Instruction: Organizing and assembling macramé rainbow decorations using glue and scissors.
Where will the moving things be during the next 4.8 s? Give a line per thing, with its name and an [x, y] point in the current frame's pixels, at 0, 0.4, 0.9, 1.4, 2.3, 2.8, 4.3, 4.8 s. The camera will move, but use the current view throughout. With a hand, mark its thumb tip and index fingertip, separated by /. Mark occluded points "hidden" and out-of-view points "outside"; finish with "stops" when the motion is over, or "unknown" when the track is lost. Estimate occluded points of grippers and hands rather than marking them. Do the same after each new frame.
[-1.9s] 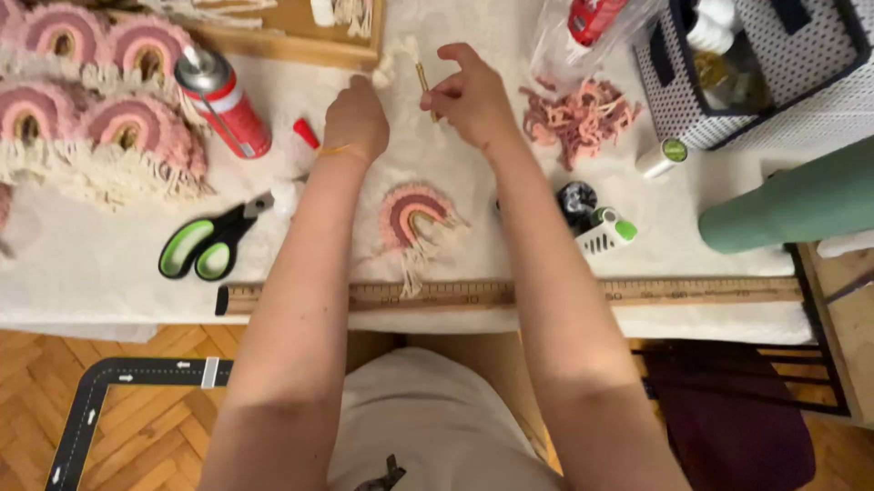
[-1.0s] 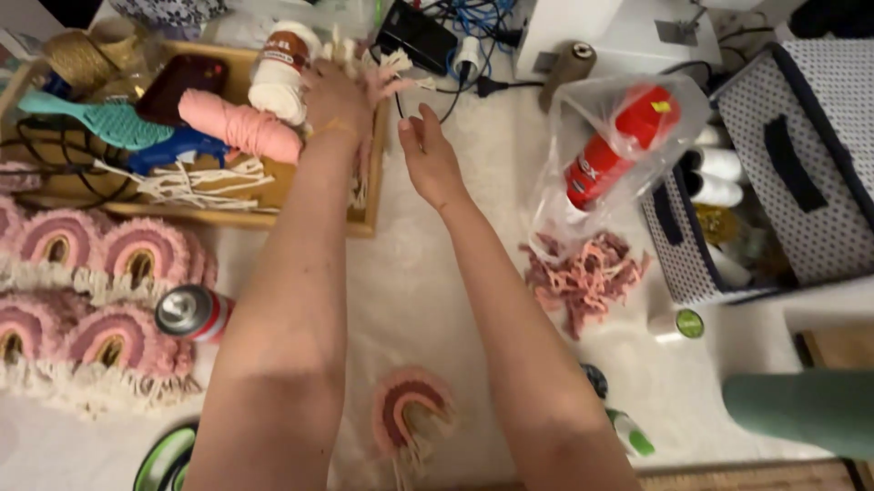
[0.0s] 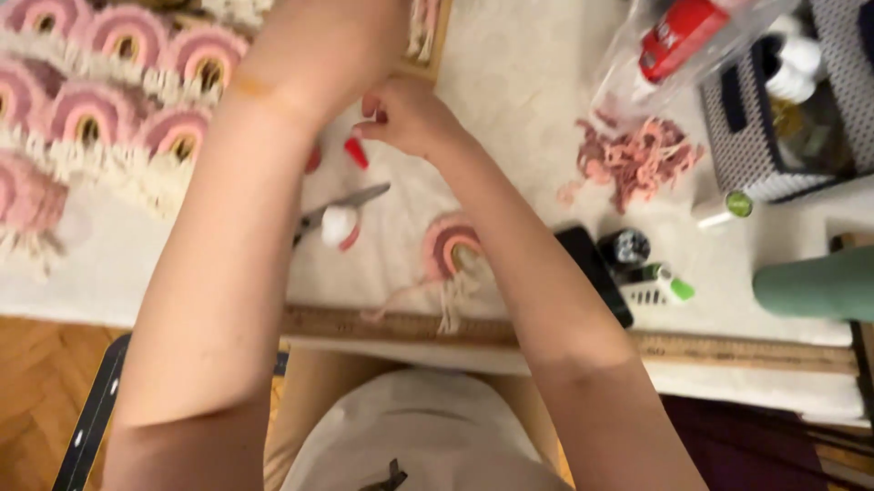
white glue bottle with red label: [340, 226] [340, 226] [363, 257] [408, 312] [405, 362] [423, 305] hidden [298, 97]
red glue cap: [356, 151] [365, 131] [473, 267] [491, 298] [457, 316] [459, 291] [284, 66] [278, 59]
red spray can: [266, 133] [266, 133] [266, 133] [266, 133] [266, 133] [266, 133] [266, 138] [516, 277]
right hand: [362, 125]/[371, 105] [363, 145]/[364, 132] [480, 276]/[479, 255] [499, 304]/[501, 283] [464, 320]/[458, 304] [459, 287]/[452, 274] [308, 115]/[315, 46] [463, 359]/[521, 254]

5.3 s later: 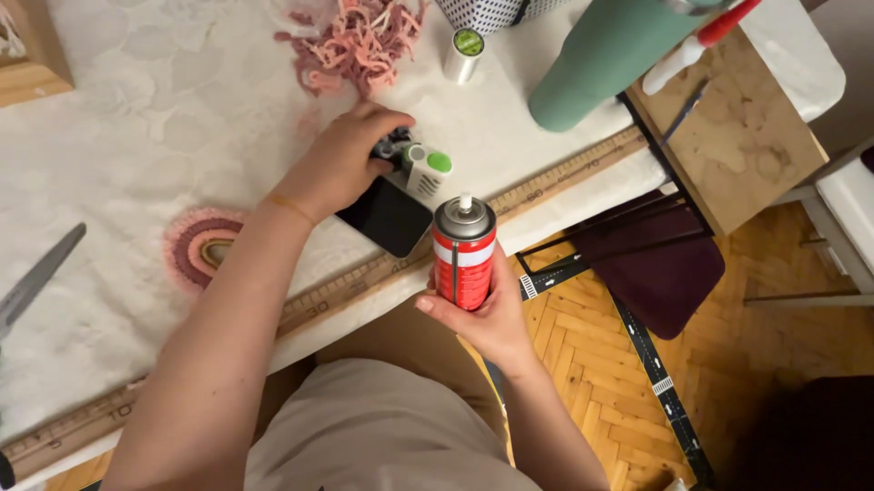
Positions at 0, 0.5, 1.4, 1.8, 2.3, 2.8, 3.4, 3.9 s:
red spray can: [464, 256] [425, 266] [61, 331] outside outside stops
black spray can cap: [392, 143] [376, 230] outside outside outside outside hidden hidden
green and black scissors: [30, 289] [30, 289] [30, 289] [30, 289] [30, 289] [30, 289] outside outside
curly pink yarn strand: [186, 362] [186, 362] [186, 362] [186, 362] [186, 362] [186, 362] [186, 362] [206, 367]
tiny pink yarn scrap: outside outside outside outside [143, 177] [317, 108] [275, 61] [275, 61]
left hand: [385, 166]/[405, 116] [396, 246]/[392, 201] outside outside outside [269, 135]/[263, 119] outside outside
right hand: [418, 305]/[449, 241] [399, 290]/[416, 229] [79, 376]/[26, 289] outside [23, 228]/[13, 142] [311, 255]/[308, 217] [218, 354]/[189, 334] [203, 360]/[176, 350]

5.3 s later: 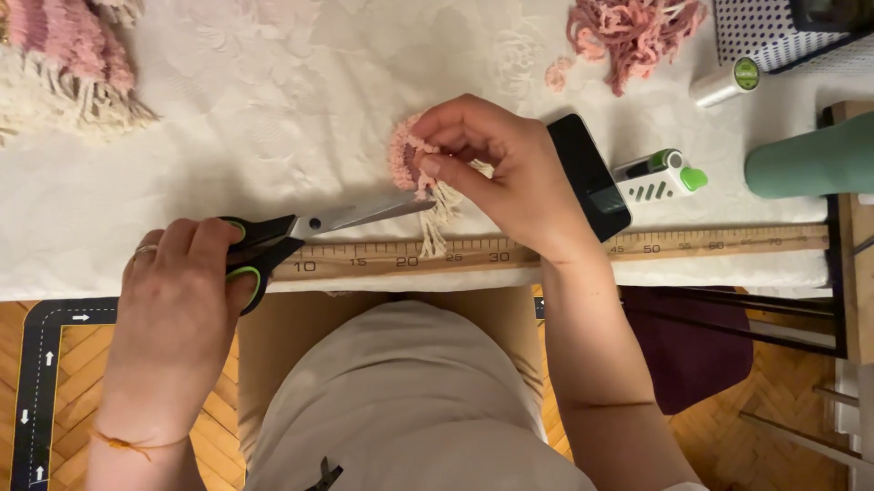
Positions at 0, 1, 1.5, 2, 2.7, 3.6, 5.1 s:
green and black scissors: [298, 228] [190, 127] [181, 127] stops
single pink macramé rainbow: [421, 161] [421, 161] [431, 180] [442, 208] [574, 236] [533, 250] [471, 212]
curly pink yarn strand: [422, 147] [366, 15] stops
left hand: [246, 281]/[233, 237] [171, 207]/[153, 156] [378, 199]/[388, 139] [386, 200]/[410, 150] [427, 210]/[431, 177] [425, 206]/[427, 188] [389, 230]/[402, 197]
right hand: [427, 160]/[423, 134] [441, 94]/[460, 9] [419, 204]/[429, 166] [444, 220]/[445, 200] [574, 240]/[583, 214] [539, 259]/[545, 234] [476, 213]/[481, 196]

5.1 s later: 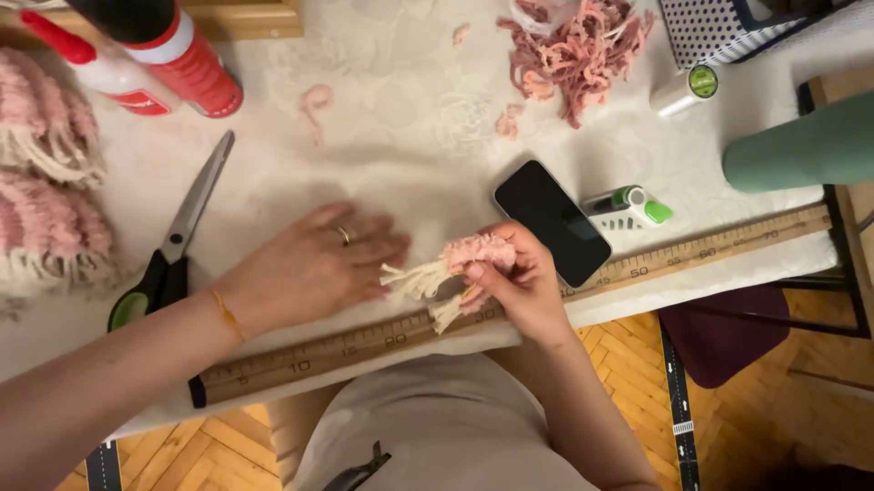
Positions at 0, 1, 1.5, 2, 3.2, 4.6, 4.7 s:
single pink macramé rainbow: [471, 259] [466, 241] [369, 371] [323, 337] [44, 404] [22, 383] [22, 383]
left hand: [386, 307]/[396, 269] [356, 269]/[376, 229] [316, 391]/[309, 370] [240, 392]/[242, 366] [1, 450]/outside outside outside
right hand: [474, 266]/[477, 247] [467, 249]/[471, 224] [388, 349]/[374, 355] [338, 347]/[334, 262] [133, 425]/[93, 319] [112, 416]/[65, 399] [109, 417]/[62, 402]

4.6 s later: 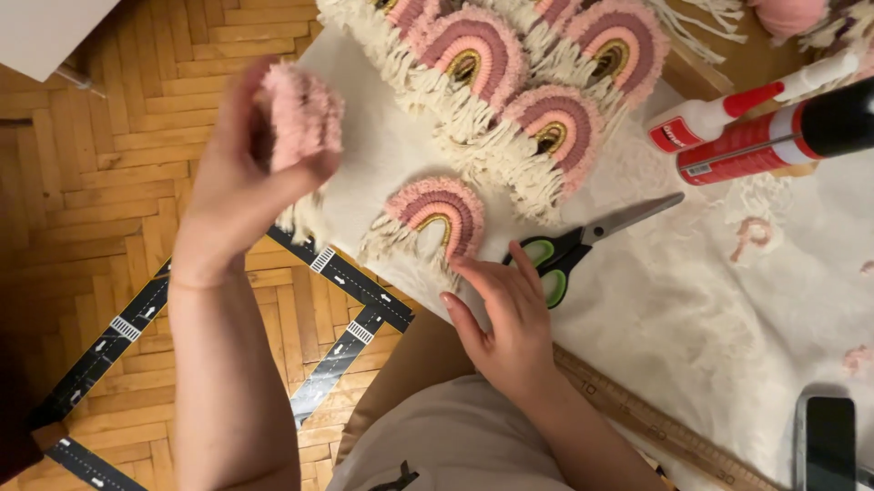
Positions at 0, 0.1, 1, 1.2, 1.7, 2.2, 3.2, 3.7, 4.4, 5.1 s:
stack of pink macramé rainbows: [298, 130] [287, 157] [424, 218] [436, 217] [353, 145] [336, 140] [390, 107] [322, 128] [315, 116] [315, 116]
stack of pink macramé rainbows: [549, 139] [549, 139] [549, 139] [549, 139] [549, 139] [549, 139] [549, 139] [549, 139] [555, 135] [501, 173]
left hand: [335, 164]/[273, 60] [316, 190]/[294, 94] [461, 254]/[408, 154] [469, 249]/[406, 150] [394, 187]/[322, 72] [525, 190]/[472, 53] [449, 147]/[414, 60] [402, 173]/[322, 53] [571, 189]/[544, 75] [532, 235]/[521, 121]
right hand: [448, 294]/[462, 265] [448, 294]/[462, 266] [460, 289]/[494, 241] [479, 288]/[503, 238] [389, 246]/[432, 175] [492, 285]/[516, 224] [501, 335]/[521, 272] [480, 305]/[508, 243] [630, 164]/[591, 158] [536, 205]/[559, 151]

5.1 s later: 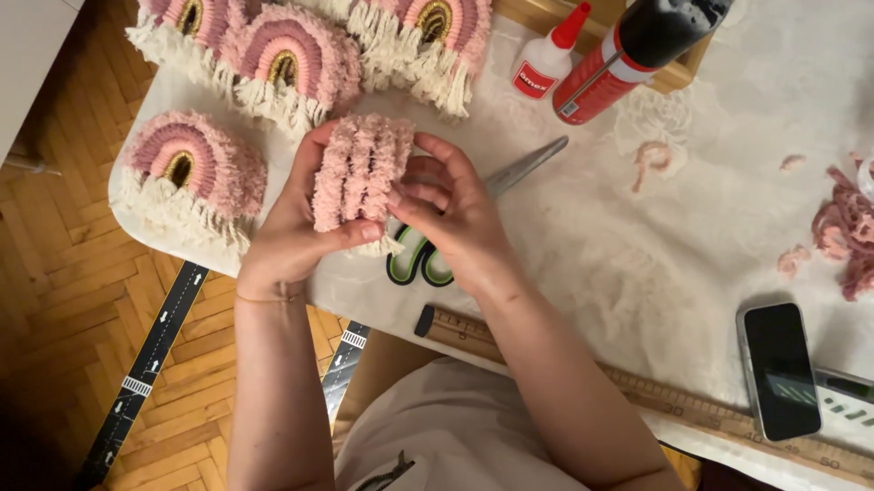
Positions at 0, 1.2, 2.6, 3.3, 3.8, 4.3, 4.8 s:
stack of pink macramé rainbows: [361, 175] [269, 234] [256, 197] [310, 228] stops
stack of pink macramé rainbows: [288, 65] [288, 65] [288, 65] [325, 63] [332, 78] [327, 87] [383, 105]
left hand: [381, 232]/[351, 122] [343, 266]/[229, 186] [320, 214]/[228, 113] [362, 107]/[283, 0] [365, 134]/[297, 26] [341, 138]/[325, 27] [413, 145]/[345, 40]
right hand: [396, 199]/[415, 137] [358, 217]/[363, 169] [430, 116]/[409, 91] [417, 123]/[395, 112] [427, 109]/[394, 109] [410, 114]/[392, 96] [445, 112]/[440, 100]

